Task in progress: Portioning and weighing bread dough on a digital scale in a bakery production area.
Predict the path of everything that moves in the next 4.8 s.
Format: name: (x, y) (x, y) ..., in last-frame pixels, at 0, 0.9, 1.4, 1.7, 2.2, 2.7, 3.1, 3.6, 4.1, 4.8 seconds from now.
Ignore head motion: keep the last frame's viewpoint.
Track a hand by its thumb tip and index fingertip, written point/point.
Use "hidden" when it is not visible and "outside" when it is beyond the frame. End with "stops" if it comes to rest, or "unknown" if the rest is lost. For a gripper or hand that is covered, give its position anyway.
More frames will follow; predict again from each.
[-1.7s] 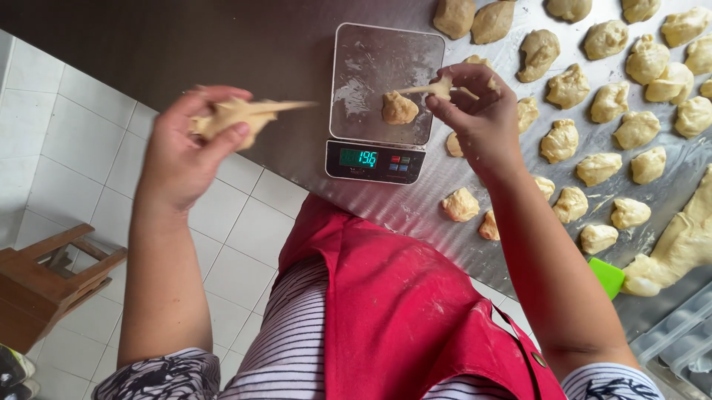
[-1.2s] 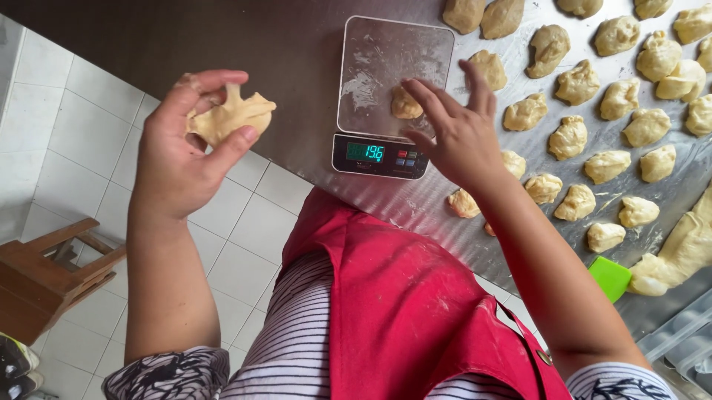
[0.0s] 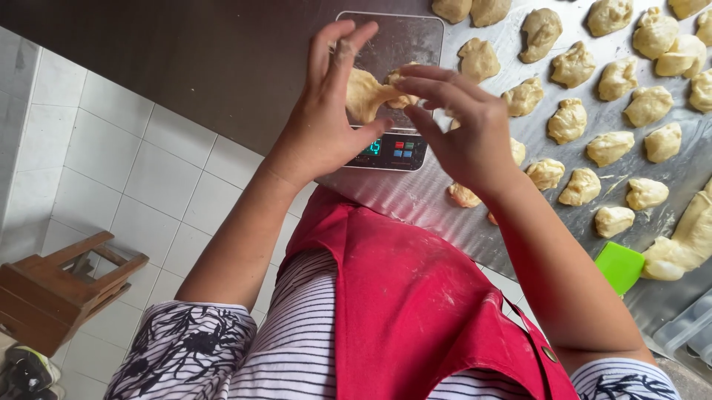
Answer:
rounded dough portion: (363, 96) (373, 83) (406, 81) (406, 81) (406, 81) (383, 96) (414, 97) (542, 230) (530, 234) (512, 214)
small dough piece: (403, 89) (409, 91) (505, 150) (509, 156) (528, 185) (545, 242) (548, 254) (550, 257) stops
left hand: (388, 124)/(375, 28) (371, 95)/(400, 40) (390, 104)/(463, 97) (390, 104)/(456, 77) (403, 61)/(441, 20) (379, 122)/(386, 71) (401, 109)/(416, 86) (522, 244)/(548, 206) (529, 269)/(558, 227) (510, 222)/(519, 207)
right hand: (409, 109)/(407, 82) (411, 102)/(419, 79) (502, 161)/(518, 142) (507, 167)/(521, 151) (532, 197)/(544, 180) (550, 252)/(561, 239) (538, 263)/(558, 247) (562, 260)/(580, 233) (531, 237)/(541, 227) (587, 250)/(591, 245)

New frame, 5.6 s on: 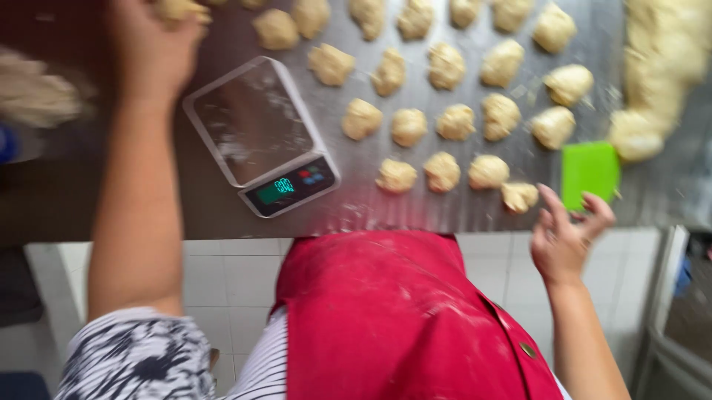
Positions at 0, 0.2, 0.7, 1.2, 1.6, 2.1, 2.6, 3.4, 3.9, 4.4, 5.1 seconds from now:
rounded dough portion: (180, 9) (204, 12) (229, 68) (251, 81) (237, 115) (237, 115) (260, 114) (217, 32) (216, 29) (226, 42) (226, 42)
small dough piece: (518, 197) (518, 197) (518, 197) (518, 197) (518, 197) (518, 197) (518, 197) (515, 194) (513, 193) (467, 176) hidden
green plastic dough scraper: (590, 174) (590, 174) (590, 174) (590, 174) (590, 174) (590, 174) (590, 174) (590, 174) (590, 174) (590, 174) (563, 175)
left hand: (199, 20)/outside (222, 21)/outside (243, 74)/(233, 42) (256, 95)/(261, 59) (232, 151)/(243, 92) (222, 105)/(205, 50) (269, 127)/(269, 103) (227, 43)/(224, 12) (224, 58)/(206, 10) (415, 173)/(413, 126) (507, 226)/(532, 224)
right hand: (546, 220)/(540, 199) (529, 222)/(528, 202) (513, 201)/(519, 189) (518, 206)/(522, 197) (530, 205)/(536, 196) (514, 209)/(541, 190) (502, 185)/(513, 172) (472, 167)/(498, 131) (500, 202)/(520, 179) (455, 188)/(477, 157) (542, 189)/(585, 172)

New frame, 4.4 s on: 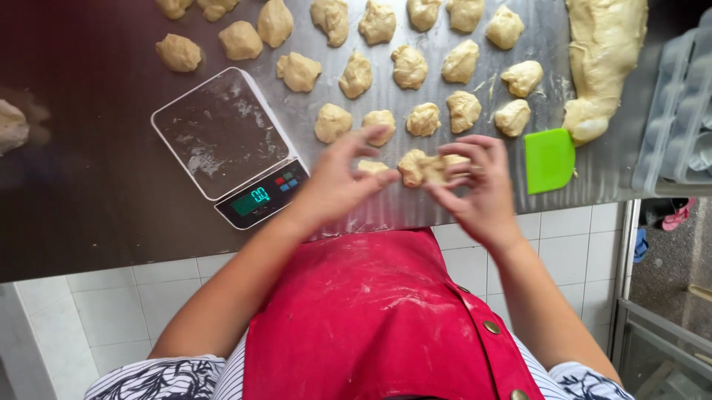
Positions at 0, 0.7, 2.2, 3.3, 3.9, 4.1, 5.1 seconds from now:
small dough piece: (442, 169) hidden (470, 203) (470, 203) hidden hidden hidden
cut dough chunk: hidden hidden (540, 169) (518, 170) (517, 168) (518, 170) (533, 156)
green plastic dough scraper: (550, 160) (532, 158) (632, 166) (563, 166) (584, 179) (571, 181) (579, 163)
left hand: (390, 173)/(383, 127) (485, 213)/(508, 209) (521, 187)/(539, 153) (506, 177)/(508, 170) (508, 179)/(510, 162) (513, 178)/(520, 153) (504, 178)/(503, 173)
right hand: (431, 183)/(447, 150) (516, 173)/(553, 153) (612, 171)/(635, 156) (548, 178)/(563, 164) (566, 182)/(584, 165) (553, 183)/(571, 165) (558, 172)/(581, 151)

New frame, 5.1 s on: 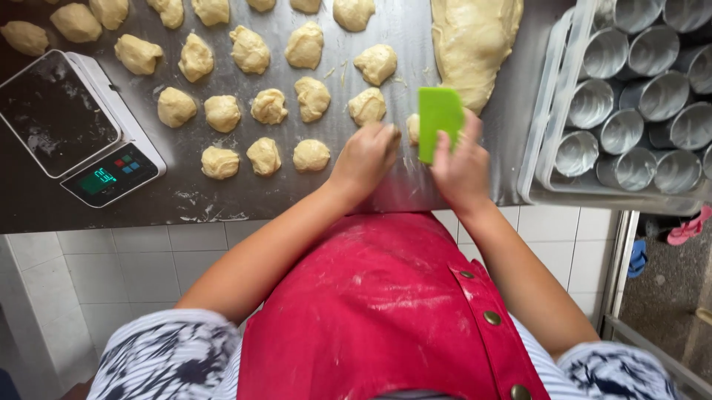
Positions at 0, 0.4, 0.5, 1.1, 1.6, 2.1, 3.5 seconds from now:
small dough piece: hidden (378, 173) (376, 168) (57, 136) (35, 128) (35, 128) (408, 152)
green plastic dough scraper: (441, 122) (482, 130) (485, 127) (491, 119) (510, 115) (498, 112) (427, 153)
left hand: (392, 145)/(391, 140) (379, 193)/(380, 168) (374, 185)/(377, 167) (87, 141)/(58, 126) outside (16, 105)/outside (405, 162)/(407, 152)
right hand: (442, 135)/(462, 110) (485, 137)/(506, 116) (485, 135)/(507, 115) (494, 129)/(516, 111) (527, 115)/(512, 129) (515, 113)/(503, 124) (435, 168)/(443, 145)

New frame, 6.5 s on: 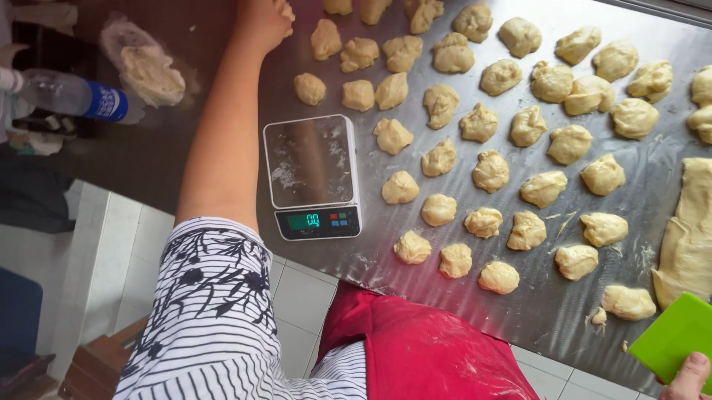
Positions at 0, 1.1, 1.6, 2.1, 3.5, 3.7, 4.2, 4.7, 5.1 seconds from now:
cut dough chunk: (627, 301) (611, 286) (615, 293) (637, 305) (319, 170) (323, 184) stops
green plastic dough scraper: (676, 342) (701, 362) (699, 372) outside (711, 354) outside outside (686, 337) (640, 302)
left hand: (290, 16)/(285, 9) (599, 300)/(606, 294) (592, 307)/(618, 292) (632, 313)/(639, 304) (309, 161)/(301, 137) (295, 159)/(282, 134) (625, 320)/(630, 281) (611, 282)/(612, 266) (590, 283)/(589, 278)
right hand: (573, 368)/(561, 366) (705, 376)/outside (703, 384)/outside outside outside outside outside (696, 348)/outside (651, 311)/(669, 293)

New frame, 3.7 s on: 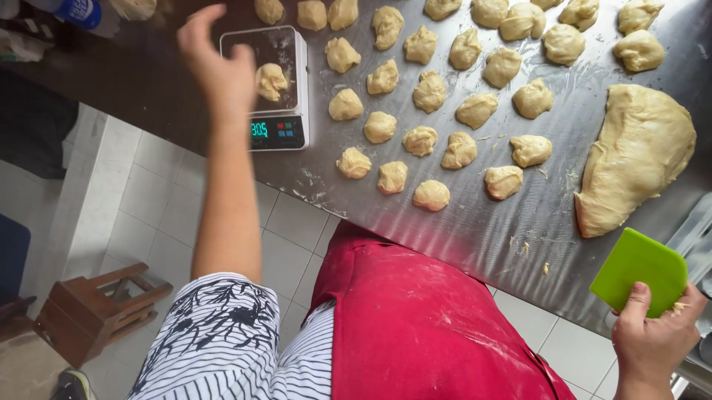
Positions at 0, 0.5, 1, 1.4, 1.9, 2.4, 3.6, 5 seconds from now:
green plastic dough scraper: (640, 274) (630, 266) (601, 249) (567, 221) (555, 224) (612, 223) (650, 259) (675, 229)
left hand: (244, 51)/(228, 16) (556, 243)/(564, 205) (550, 211)/(553, 195) (531, 211)/(530, 206) (529, 214)/(527, 204) (510, 184)/(514, 174) (237, 41)/(223, 19) unknown
right hand: (638, 287)/(665, 291) (637, 283)/(665, 282) (608, 259)/(632, 245) (576, 229)/(594, 211) (561, 231)/(579, 215) (614, 235)/(634, 225) (660, 271)/(646, 265) (676, 242)/(709, 240)

